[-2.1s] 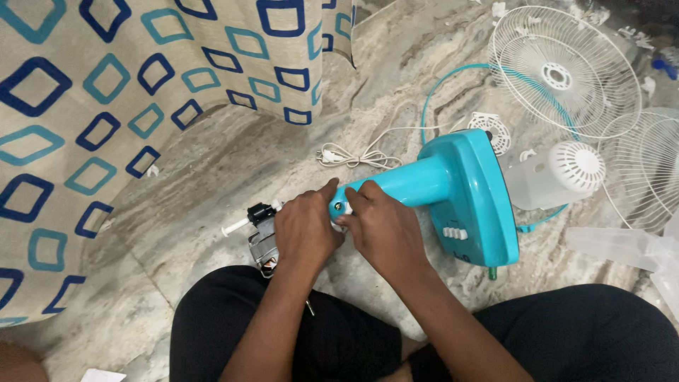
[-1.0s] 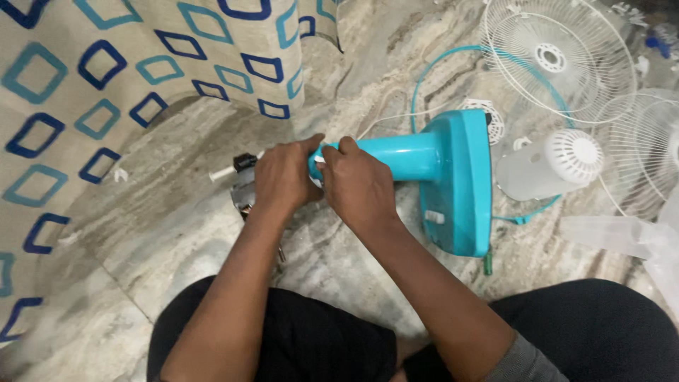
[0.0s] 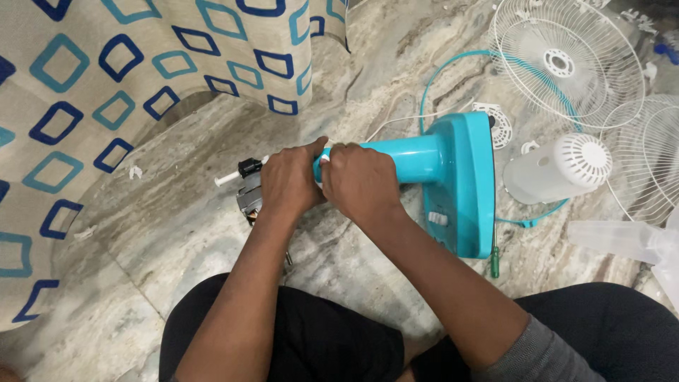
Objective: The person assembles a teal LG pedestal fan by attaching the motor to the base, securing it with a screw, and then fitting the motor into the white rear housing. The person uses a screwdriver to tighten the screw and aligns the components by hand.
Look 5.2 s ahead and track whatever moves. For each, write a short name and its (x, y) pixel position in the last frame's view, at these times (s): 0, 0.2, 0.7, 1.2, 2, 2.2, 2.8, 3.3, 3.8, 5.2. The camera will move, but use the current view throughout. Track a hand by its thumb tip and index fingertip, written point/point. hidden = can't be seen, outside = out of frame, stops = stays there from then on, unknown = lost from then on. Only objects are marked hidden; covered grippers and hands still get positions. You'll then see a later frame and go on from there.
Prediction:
teal fan stand with motor: (406, 160) (406, 159) (407, 159) (405, 160) (400, 167) (401, 168) (380, 167) (374, 160) (377, 150) (393, 182)
left hand: (328, 180)/(325, 139) (321, 185)/(324, 138) (319, 191)/(324, 142) (325, 187)/(325, 151) (326, 187)/(329, 153) (323, 182)/(325, 155) (299, 204)/(280, 161) (275, 171)/(211, 159) (269, 157)/(263, 175) (330, 88)/(225, 58)
right hand: (325, 162)/(341, 170) (326, 154)/(342, 170) (336, 175)/(338, 175) (330, 167)/(334, 162) (316, 166)/(331, 162) (317, 172)/(337, 164) (350, 181)/(355, 162) (360, 184)/(359, 160) (353, 184)/(347, 136) (349, 162)/(371, 106)

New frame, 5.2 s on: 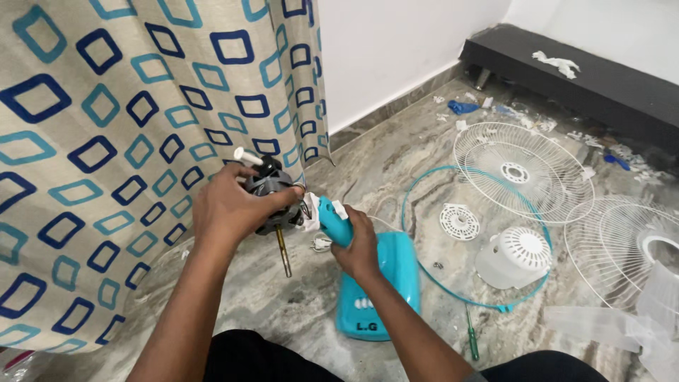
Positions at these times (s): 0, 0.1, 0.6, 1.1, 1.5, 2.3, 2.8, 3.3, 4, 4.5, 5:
teal fan stand with motor: (355, 253) (350, 254) (355, 264) (350, 276) (352, 279) (347, 284) (348, 279) (350, 265) (348, 265) (347, 262) (344, 260)
small white wing screw: (339, 209) (339, 209) hidden hidden hidden hidden hidden hidden hidden hidden (371, 243)
left hand: (300, 196)/(250, 183) (312, 198)/(261, 177) (363, 269)/(347, 185) (364, 270)/(342, 183) (360, 275)/(338, 186) (357, 276)/(343, 208) (361, 277)/(332, 179) (362, 243)/(351, 183) (356, 260)/(355, 183) (348, 246)/(348, 169) (348, 229)/(343, 164)
right hand: (334, 241)/(345, 203) (327, 244)/(343, 209) (349, 240)/(360, 219) (343, 249)/(357, 221) (377, 248)/(371, 233) (382, 251)/(376, 235) (376, 247)/(371, 233) (350, 259)/(359, 233) (356, 258)/(360, 237) (365, 245)/(365, 234) (362, 245)/(368, 230)

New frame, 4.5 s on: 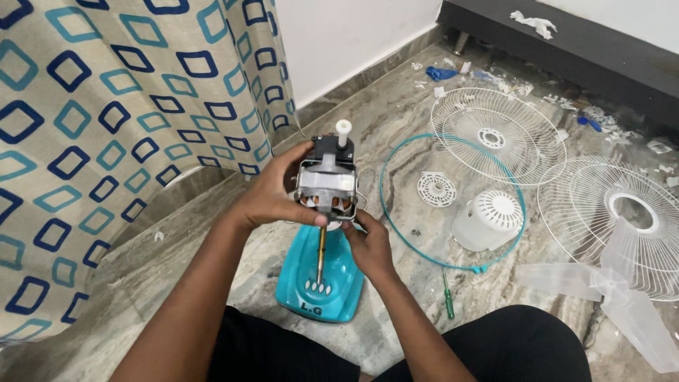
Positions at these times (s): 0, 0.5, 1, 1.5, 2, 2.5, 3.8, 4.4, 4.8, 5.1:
left hand: (320, 223)/(319, 144) (320, 206)/(315, 141) (321, 204)/(317, 139) (323, 203)/(318, 138) (321, 201)/(319, 137) (318, 199)/(322, 137) (280, 200)/(321, 174) (297, 197)/(334, 188) (291, 199)/(327, 188) (317, 217)/(321, 191)
right hand: (342, 223)/(342, 213) (339, 223)/(345, 208) (350, 207)/(344, 232) (344, 223)/(350, 212) (351, 205)/(348, 217) (340, 233)/(351, 205) (338, 237)/(350, 215) (343, 224)/(349, 214) stops

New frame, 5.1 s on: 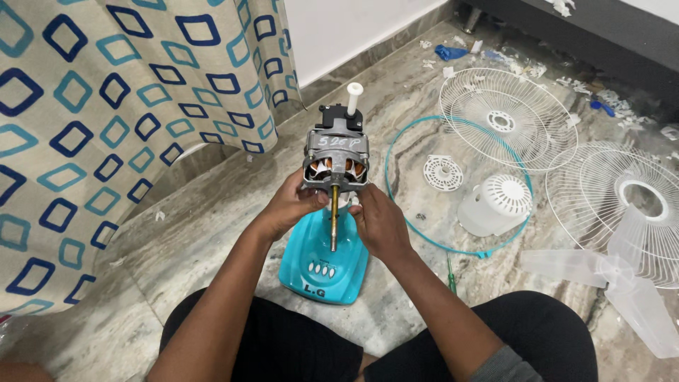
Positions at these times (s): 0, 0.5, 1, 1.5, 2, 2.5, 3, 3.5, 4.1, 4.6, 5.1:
teal fan stand with motor: (330, 221) (331, 224) (331, 224) (340, 227) (337, 223) (338, 226) (337, 232) (337, 228) (336, 224) (342, 214) (330, 205)
left hand: (326, 198)/(329, 172) (333, 225)/(337, 194) (337, 222)/(340, 198) (350, 221)/(346, 196) (328, 214)/(297, 121) (334, 204)/(335, 138) (302, 207)/(293, 198) (314, 249)/(286, 240) (316, 254)/(301, 247) (297, 249)/(264, 227) (271, 244)/(262, 230)
right hand: (347, 206)/(358, 197) (353, 208)/(354, 199) (357, 202)/(358, 211) (364, 210)/(364, 209) (374, 197)/(381, 152) (350, 204)/(353, 178) (382, 211)/(390, 183) (323, 240)/(349, 193) (321, 220)/(341, 227) (342, 199)/(357, 188) (399, 186)/(388, 167)

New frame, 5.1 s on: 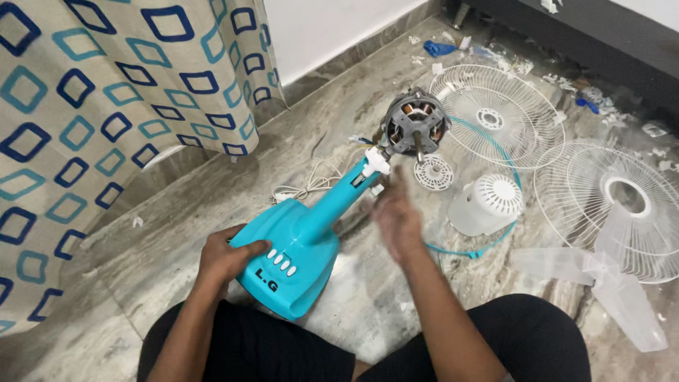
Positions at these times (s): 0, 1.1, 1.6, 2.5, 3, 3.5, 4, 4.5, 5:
teal fan stand with motor: (327, 209) (245, 235) (252, 234) (251, 233) (248, 239) (249, 239) (252, 240) (257, 243) (257, 243)
left hand: (266, 248)/(257, 234) (197, 209)/(174, 181) (212, 202)/(189, 174) (309, 246)/(305, 218) (308, 249)/(306, 225) (308, 252)/(307, 226) (343, 262)/(338, 221) (381, 222)/(382, 204) (443, 202)/(436, 181)
right hand: (398, 193)/(386, 173) (376, 220)/(378, 214) (379, 223)/(375, 221) (379, 222)/(372, 225) (376, 223)/(373, 235) (380, 240)/(385, 220) (378, 267)/(379, 217) (400, 250)/(395, 221) (450, 218)/(456, 205)

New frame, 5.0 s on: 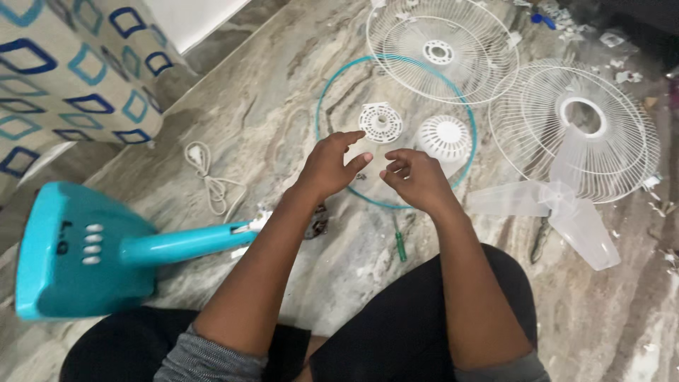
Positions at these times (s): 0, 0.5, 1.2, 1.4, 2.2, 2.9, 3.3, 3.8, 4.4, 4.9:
white rear motor housing: (441, 145) (430, 151) (425, 123) (407, 108) (308, 135) (331, 136) (331, 148) (330, 138) (341, 150) (341, 146)
left hand: (370, 158)/(362, 134) (403, 141)/(388, 122) (406, 136)/(370, 100) (385, 130)/(333, 83) (331, 168)/(260, 89) (301, 132)/(280, 106) (309, 162)/(282, 118) (312, 159)/(288, 132) (283, 199)/(282, 160) (297, 184)/(296, 158)
right hand: (382, 175)/(389, 158) (417, 148)/(470, 118) (448, 121)/(480, 115) (451, 112)/(444, 109) (331, 184)/(363, 117) (341, 154)/(372, 111) (362, 153)/(360, 115) (318, 180)/(362, 119) (342, 185)/(364, 129) (331, 175)/(370, 129)

